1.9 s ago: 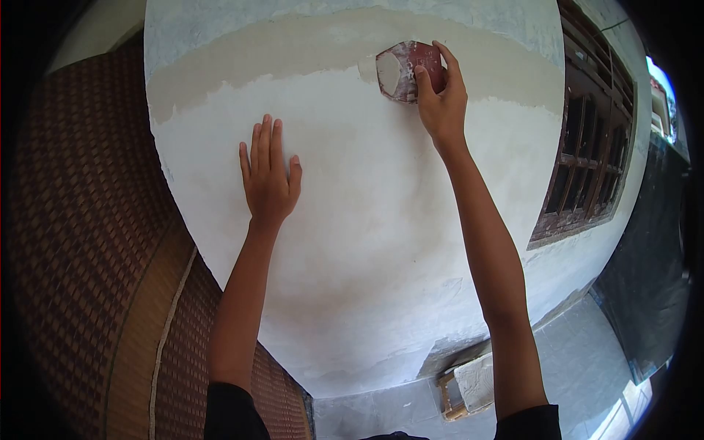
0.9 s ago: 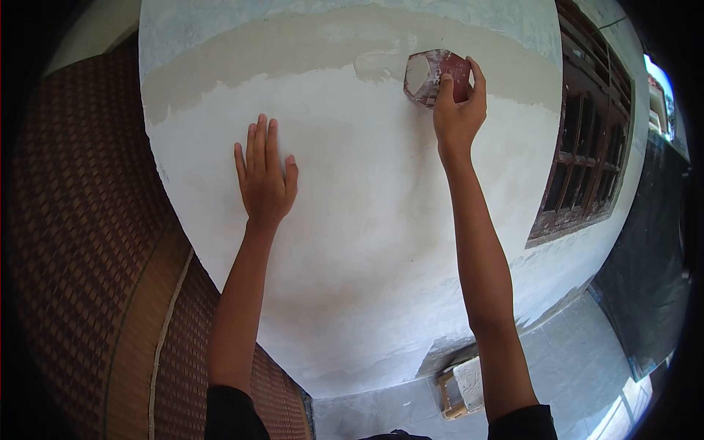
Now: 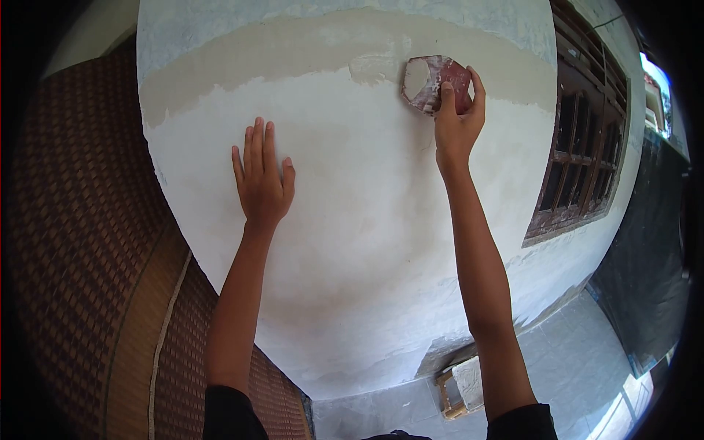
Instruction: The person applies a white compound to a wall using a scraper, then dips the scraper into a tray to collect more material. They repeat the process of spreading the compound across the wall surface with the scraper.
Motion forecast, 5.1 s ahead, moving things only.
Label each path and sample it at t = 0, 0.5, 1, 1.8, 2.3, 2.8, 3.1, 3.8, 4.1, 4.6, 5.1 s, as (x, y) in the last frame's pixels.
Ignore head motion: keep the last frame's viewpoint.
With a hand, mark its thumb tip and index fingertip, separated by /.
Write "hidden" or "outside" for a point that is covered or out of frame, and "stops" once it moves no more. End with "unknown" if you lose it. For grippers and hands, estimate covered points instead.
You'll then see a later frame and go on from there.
red plastic scraper: (436, 85) (406, 78) (417, 83) (420, 68) (437, 65) (442, 70) (397, 74) (458, 78) (388, 68) (404, 62) (397, 69)
right hand: (446, 83)/(463, 68) (418, 78)/(436, 56) (426, 80)/(444, 60) (431, 66)/(446, 44) (447, 63)/(466, 45) (452, 69)/(472, 53) (419, 72)/(435, 51) (468, 76)/(487, 66) (397, 65)/(413, 42) (415, 62)/(431, 43) (409, 68)/(428, 45)

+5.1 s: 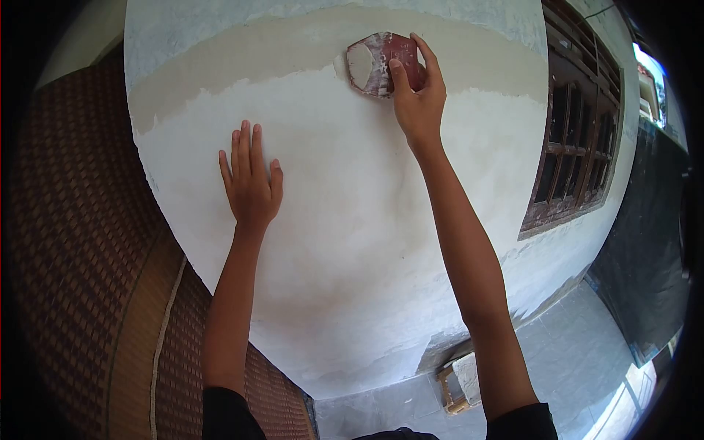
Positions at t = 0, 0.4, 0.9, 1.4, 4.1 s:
red plastic scraper: (383, 65) (412, 66) (381, 67) (412, 75) (376, 64)
right hand: (395, 63)/(413, 39) (422, 65)/(441, 51) (394, 65)/(410, 45) (422, 71)/(440, 57) (383, 60)/(397, 35)

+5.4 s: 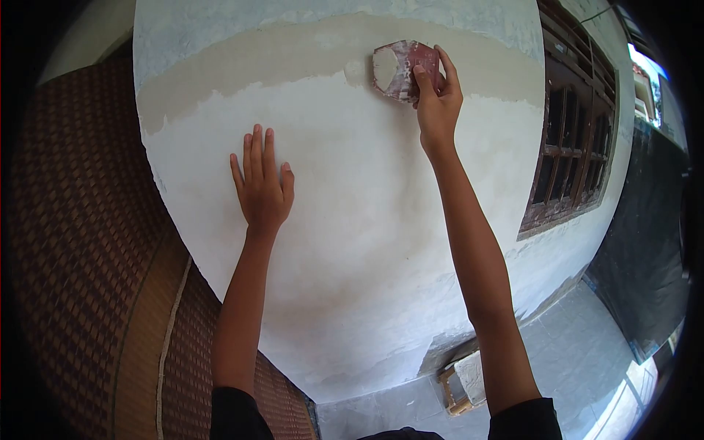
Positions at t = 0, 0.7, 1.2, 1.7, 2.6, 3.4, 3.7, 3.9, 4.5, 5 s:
red plastic scraper: (406, 70) (420, 78) (412, 65) (414, 65) (480, 132) (514, 343) (527, 361) (525, 368) (501, 372) (486, 370)
right hand: (417, 69)/(433, 50) (429, 75)/(443, 59) (420, 62)/(434, 44) (424, 62)/(440, 46) (491, 134)/(491, 128) (520, 345)/(516, 343) (533, 360)/(529, 359) (529, 367)/(526, 367) (504, 371)/(504, 368) (490, 370)/(486, 369)

